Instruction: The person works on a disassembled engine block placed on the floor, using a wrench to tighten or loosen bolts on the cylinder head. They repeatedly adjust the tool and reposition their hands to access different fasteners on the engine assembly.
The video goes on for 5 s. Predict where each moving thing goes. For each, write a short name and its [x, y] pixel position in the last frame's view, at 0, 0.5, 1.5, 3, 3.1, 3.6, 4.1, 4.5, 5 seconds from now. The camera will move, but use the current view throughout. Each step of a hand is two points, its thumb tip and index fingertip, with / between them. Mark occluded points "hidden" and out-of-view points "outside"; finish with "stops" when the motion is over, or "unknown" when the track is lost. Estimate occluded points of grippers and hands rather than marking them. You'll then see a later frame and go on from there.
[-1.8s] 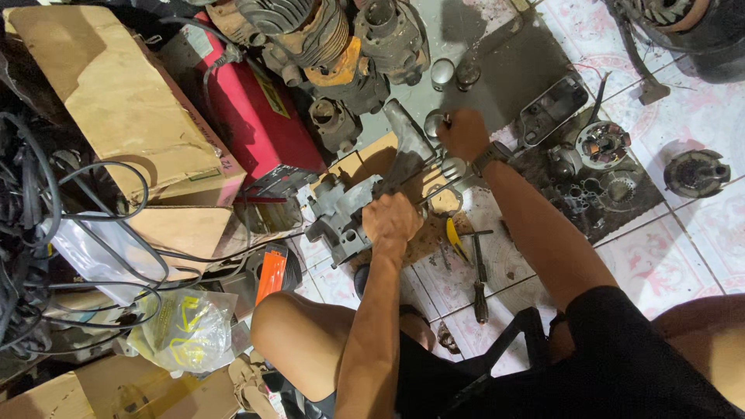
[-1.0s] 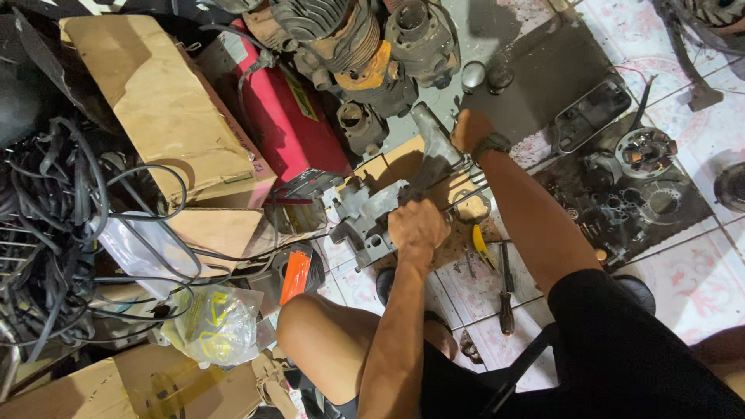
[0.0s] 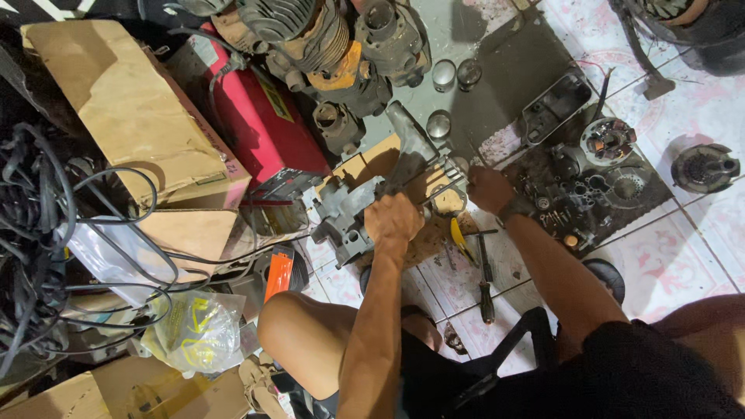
metal wrench: [459, 166] [469, 162] [435, 128] [472, 182] [477, 178] [458, 142] [436, 130] [448, 149] [462, 171]
right hand: [469, 182]/[472, 181] [475, 183]/[481, 187] [433, 126]/[442, 131] [486, 188]/[486, 194] [486, 183]/[481, 176] [456, 125]/[466, 138] [434, 125]/[442, 131] [445, 144]/[458, 153] [473, 182]/[476, 178]

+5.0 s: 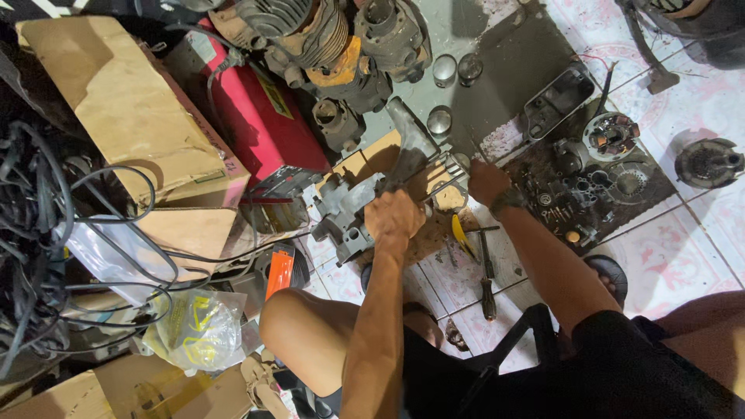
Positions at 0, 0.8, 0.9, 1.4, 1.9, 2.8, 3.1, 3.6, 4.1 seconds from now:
metal wrench: [461, 166] [462, 136] [458, 136] [437, 125] [441, 148] [470, 161] [469, 142] [443, 126] [433, 119]
right hand: [472, 178]/[475, 174] [464, 129]/[466, 126] [460, 129]/[468, 139] [436, 124]/[447, 128] [447, 149]/[457, 147] [484, 182]/[483, 181] [480, 138]/[483, 145] [440, 119]/[453, 131] [424, 116]/[441, 124]

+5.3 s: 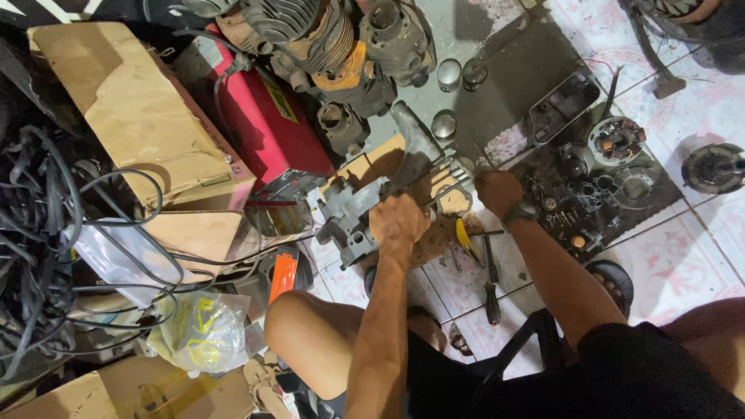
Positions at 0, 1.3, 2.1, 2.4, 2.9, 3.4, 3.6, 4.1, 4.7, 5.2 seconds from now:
metal wrench: [467, 170] [445, 127] [435, 134] [433, 129] [434, 133] [454, 153] [466, 163] [464, 168] [472, 140] [450, 129]
right hand: [477, 180]/[478, 182] [443, 120]/[455, 131] [426, 124]/[441, 130] [429, 119]/[438, 125] [431, 125]/[439, 125] [456, 148]/[468, 161] [475, 169]/[474, 166] [477, 183]/[477, 180] [477, 135]/[476, 135] [450, 121]/[462, 134]

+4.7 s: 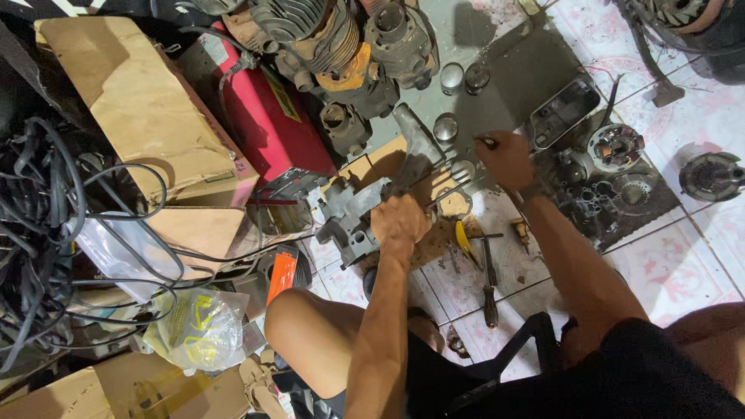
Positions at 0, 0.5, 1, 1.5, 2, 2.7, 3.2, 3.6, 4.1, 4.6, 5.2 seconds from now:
metal wrench: [475, 143] [453, 132] [439, 133] [439, 141] [469, 173] [469, 139] [449, 131] [440, 134] [452, 147] [466, 163] [471, 173]
right hand: [480, 139]/[479, 139] [453, 124]/[465, 137] [432, 131]/[442, 134] [442, 138]/[450, 141] [483, 180]/[486, 186] [470, 133]/[478, 134] [450, 121]/[461, 131] [435, 125]/[449, 125] [431, 131]/[441, 132] [472, 167]/[477, 172] [480, 186]/[485, 195]

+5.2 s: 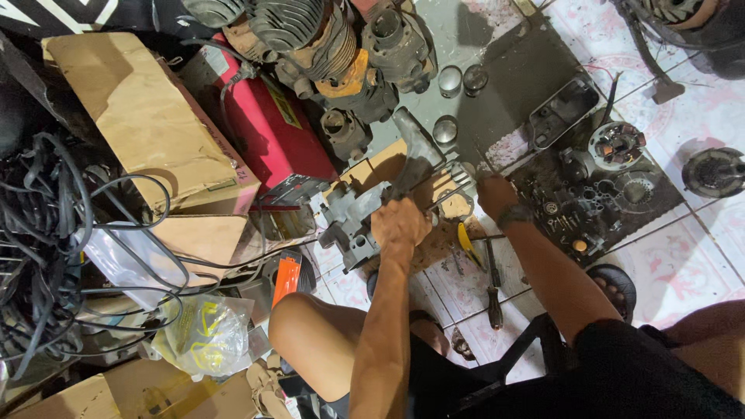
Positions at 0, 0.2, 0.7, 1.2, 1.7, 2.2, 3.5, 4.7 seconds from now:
metal wrench: [469, 172] [478, 161] [463, 136] [443, 131] [438, 127] [445, 136] [458, 137] [466, 172]
right hand: [479, 185]/[484, 194] [492, 175]/[488, 175] [461, 128]/[466, 133] [442, 125]/[452, 134] [430, 124]/[443, 126] [443, 132]/[452, 138] [459, 133]/[465, 141] [479, 182]/[481, 184]

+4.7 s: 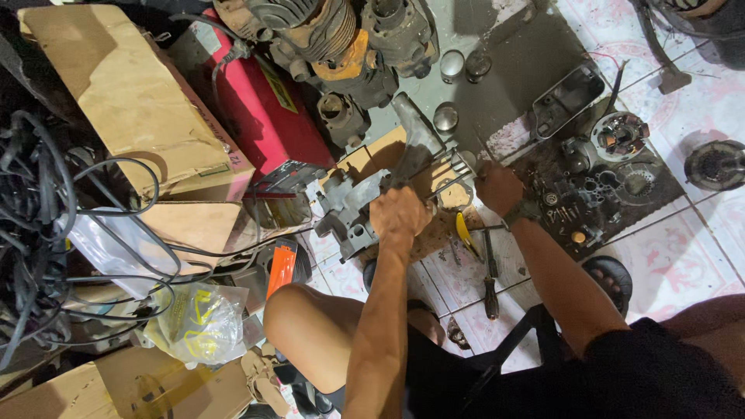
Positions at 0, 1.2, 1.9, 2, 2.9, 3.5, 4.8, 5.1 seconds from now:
metal wrench: [468, 164] [458, 126] [439, 120] [437, 119] [465, 154] [484, 163] [444, 124] [441, 127]
right hand: [481, 175]/[483, 177] [455, 118]/[465, 128] [437, 124]/[445, 123] [436, 121]/[446, 123] [474, 158]/[479, 162] [496, 172]/[495, 169] [442, 116]/[454, 128] [436, 124]/[448, 129]

